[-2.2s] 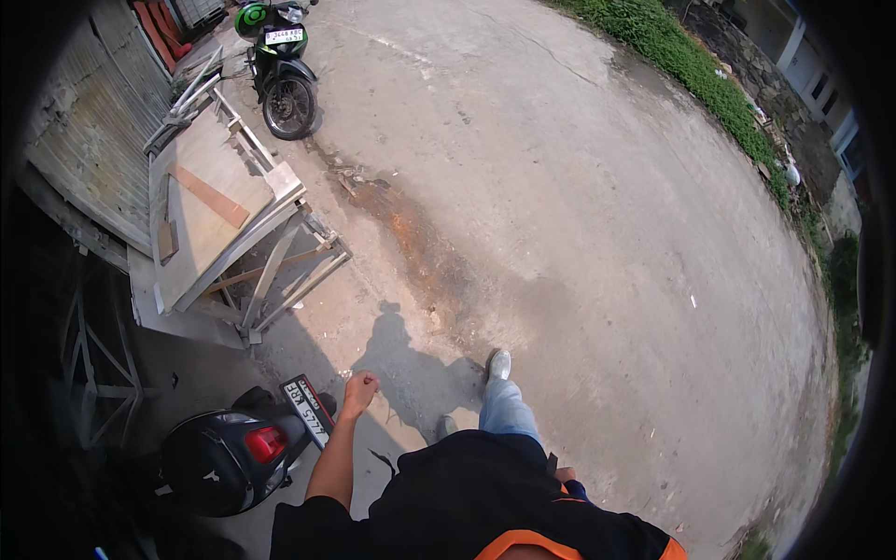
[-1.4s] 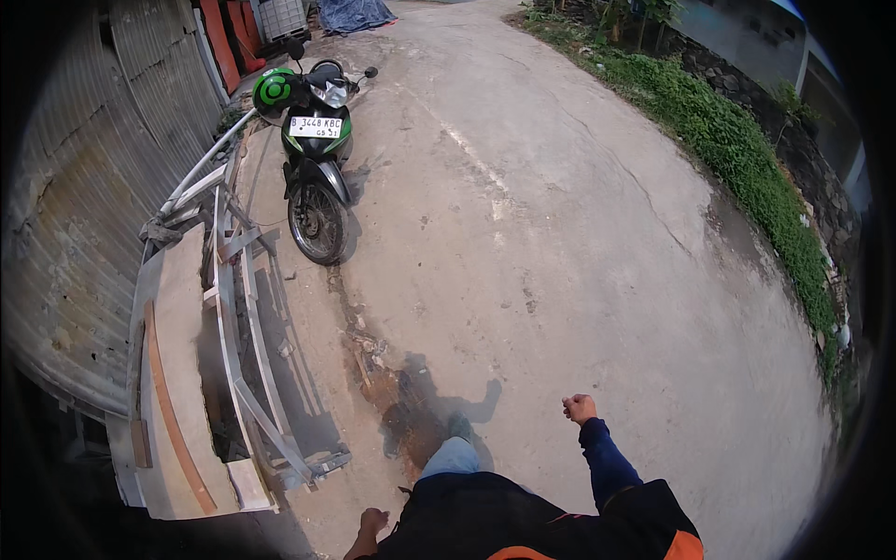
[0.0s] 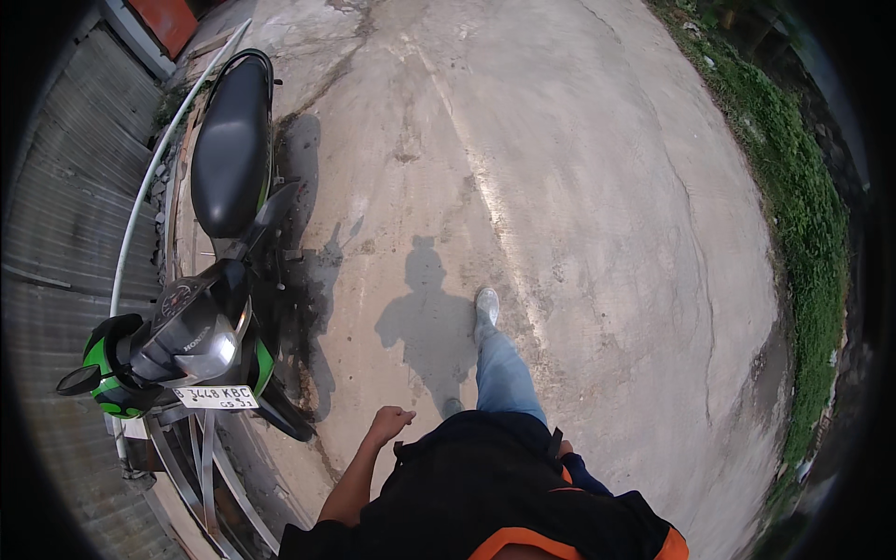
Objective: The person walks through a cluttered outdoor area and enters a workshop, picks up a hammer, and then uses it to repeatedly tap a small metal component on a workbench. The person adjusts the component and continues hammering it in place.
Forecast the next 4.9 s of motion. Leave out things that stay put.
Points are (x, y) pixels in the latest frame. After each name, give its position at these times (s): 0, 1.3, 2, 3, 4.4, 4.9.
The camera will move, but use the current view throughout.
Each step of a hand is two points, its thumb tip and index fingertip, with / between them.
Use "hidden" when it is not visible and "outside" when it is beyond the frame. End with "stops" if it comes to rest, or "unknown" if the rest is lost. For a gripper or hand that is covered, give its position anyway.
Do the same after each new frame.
left hand: (409, 413)/(404, 421) (306, 59)/(306, 64) (281, 5)/(280, 8) outside outside outside
right hand: (537, 444)/(543, 448) (449, 49)/(452, 50) outside outside outside outside

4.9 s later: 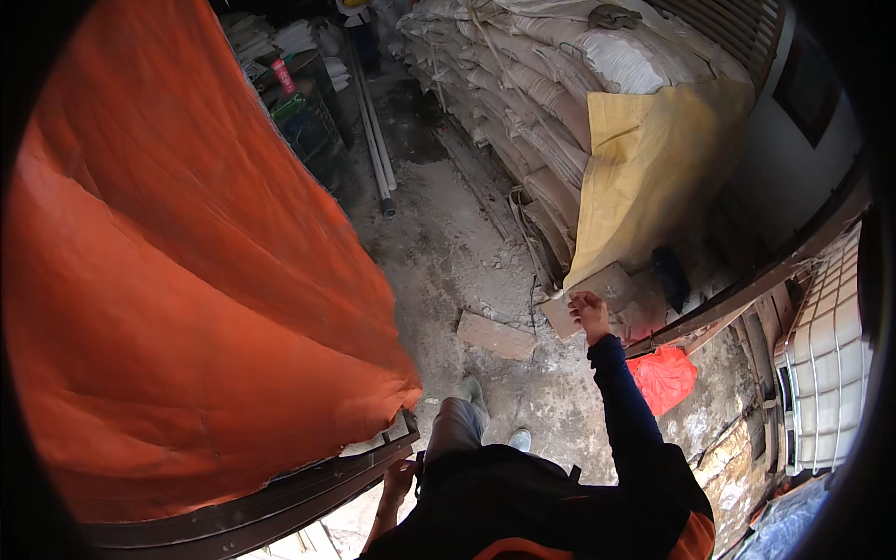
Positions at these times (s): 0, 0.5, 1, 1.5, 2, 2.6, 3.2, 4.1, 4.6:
ball-peen hammer: hidden hidden hidden (278, 96) (278, 96) (288, 72) (394, 154) (490, 493) (412, 520)
left hand: (417, 458)/(417, 458) (368, 284)/(370, 288) (343, 198)/(343, 200) (332, 137)/(332, 141) (343, 135)/(345, 142) (404, 126)/(408, 131) (474, 182)/(477, 189) (549, 270)/(549, 267) (637, 541)/(638, 537)
right hand: (567, 303)/(564, 308) (486, 143)/(483, 152) (388, 62)/(389, 63) (331, 28)/(332, 20) (290, 105)/(289, 102) (302, 71)/(305, 77) (403, 152)/(399, 151) (481, 486)/(498, 477) (418, 515)/(428, 506)

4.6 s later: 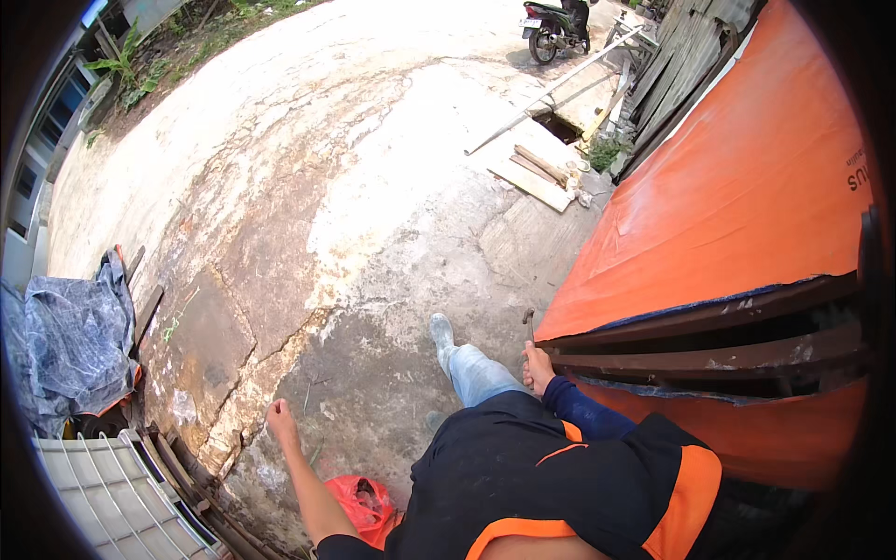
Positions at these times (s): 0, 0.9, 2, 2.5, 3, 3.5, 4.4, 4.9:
ball-peen hammer: (531, 333) (474, 139) (466, 47) (488, 8) (481, 3) outside outside outside
left hand: (285, 406)/(286, 408) (300, 166)/(298, 171) (380, 19)/(377, 24) (407, 13)/(403, 16) outside outside outside outside
right hand: (524, 336)/(520, 349) (471, 153)/(471, 162) (468, 53)/(469, 59) (489, 12)/(488, 15) (480, 5)/(480, 11) outside outside outside

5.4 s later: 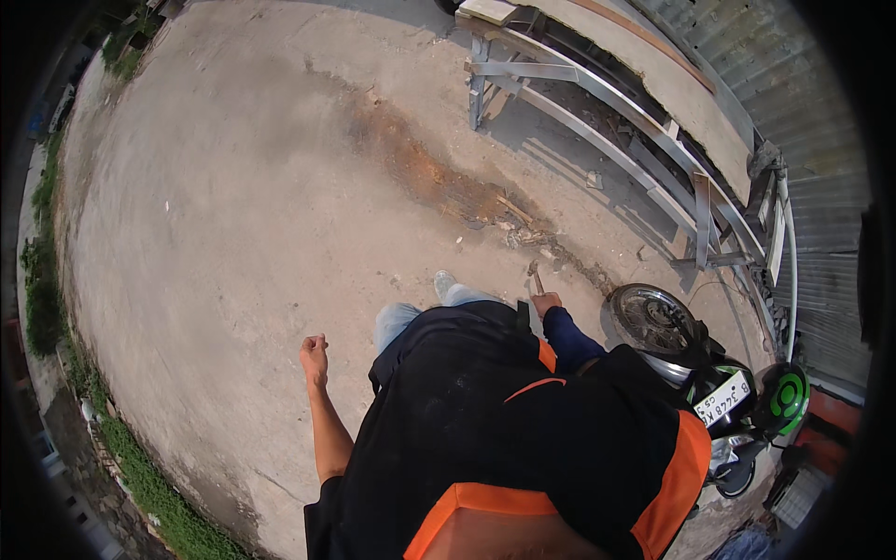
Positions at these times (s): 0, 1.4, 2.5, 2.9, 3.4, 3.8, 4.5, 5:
ball-peen hammer: (538, 281) outside outside outside outside outside outside outside
left hand: (321, 339)/(324, 345) (282, 26)/(280, 30) unknown
right hand: (531, 292)/(537, 303) outside outside outside outside outside outside outside

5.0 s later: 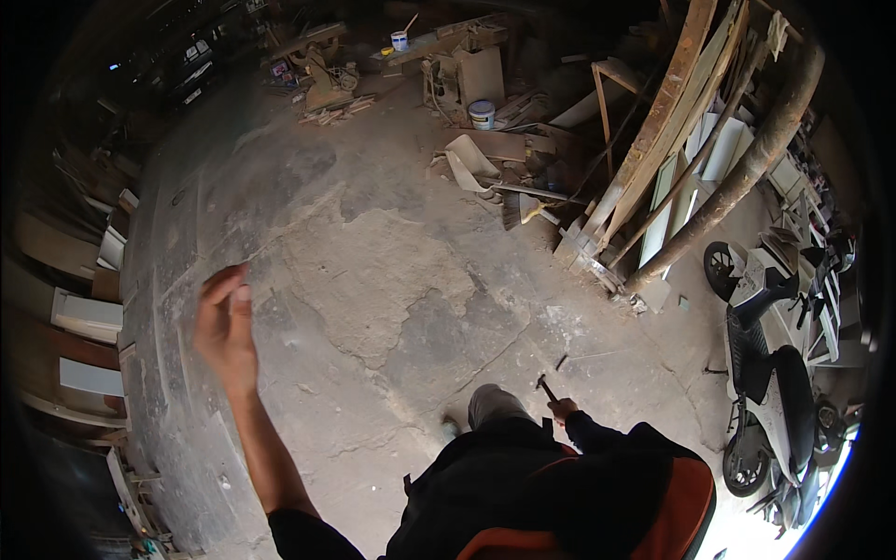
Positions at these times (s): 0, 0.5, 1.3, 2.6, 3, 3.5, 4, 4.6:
ball-peen hammer: (550, 395) (490, 275) (423, 186) (346, 124) (353, 116) (343, 120) (344, 117) (336, 92)
small flat metal piece: hidden hidden hidden hidden (384, 54) (393, 67) (390, 54) (347, 83)
left hand: (241, 295)/(241, 279) (263, 133)/(265, 127) (310, 86)/(311, 85) (385, 57)/(385, 59) (384, 52)/(385, 55) (394, 65)/(394, 67) (391, 53)/(391, 55) (348, 80)/(351, 83)
right hand: (546, 403)/(552, 415) (484, 284)/(489, 297) (418, 190)/(419, 195) (342, 123)/(336, 126) (345, 114)/(340, 118) (337, 117)/(331, 122) (338, 115)/(333, 118) (331, 88)/(332, 92)

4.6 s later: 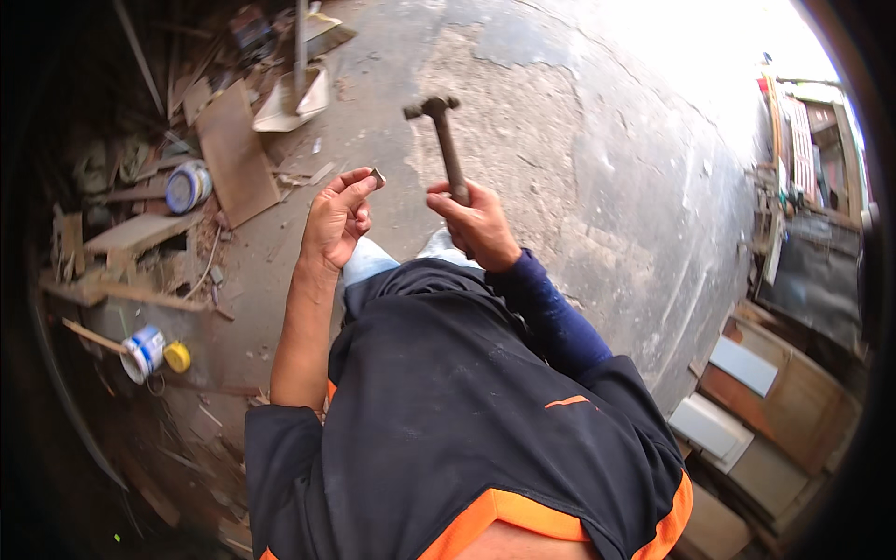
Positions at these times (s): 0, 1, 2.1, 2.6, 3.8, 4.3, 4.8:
ball-peen hammer: (448, 151) (685, 42) (749, 30) (770, 56) (794, 155) (782, 161) (779, 171)
small flat metal piece: (378, 178) (668, 31) (740, 18) (765, 48) (802, 146) (796, 181) (792, 190)
left hand: (370, 180)/(367, 173) (666, 28)/(664, 23) (739, 18)/(740, 17) (763, 47)/(765, 47) (803, 146)/(801, 146) (797, 180)/(796, 181) (792, 189)/(793, 191)
right hand: (434, 201)/(435, 198) (671, 35)/(669, 35) (744, 22)/(741, 22) (767, 48)/(765, 49) (794, 150)/(792, 148) (783, 156)/(782, 154) (779, 165)/(777, 165)

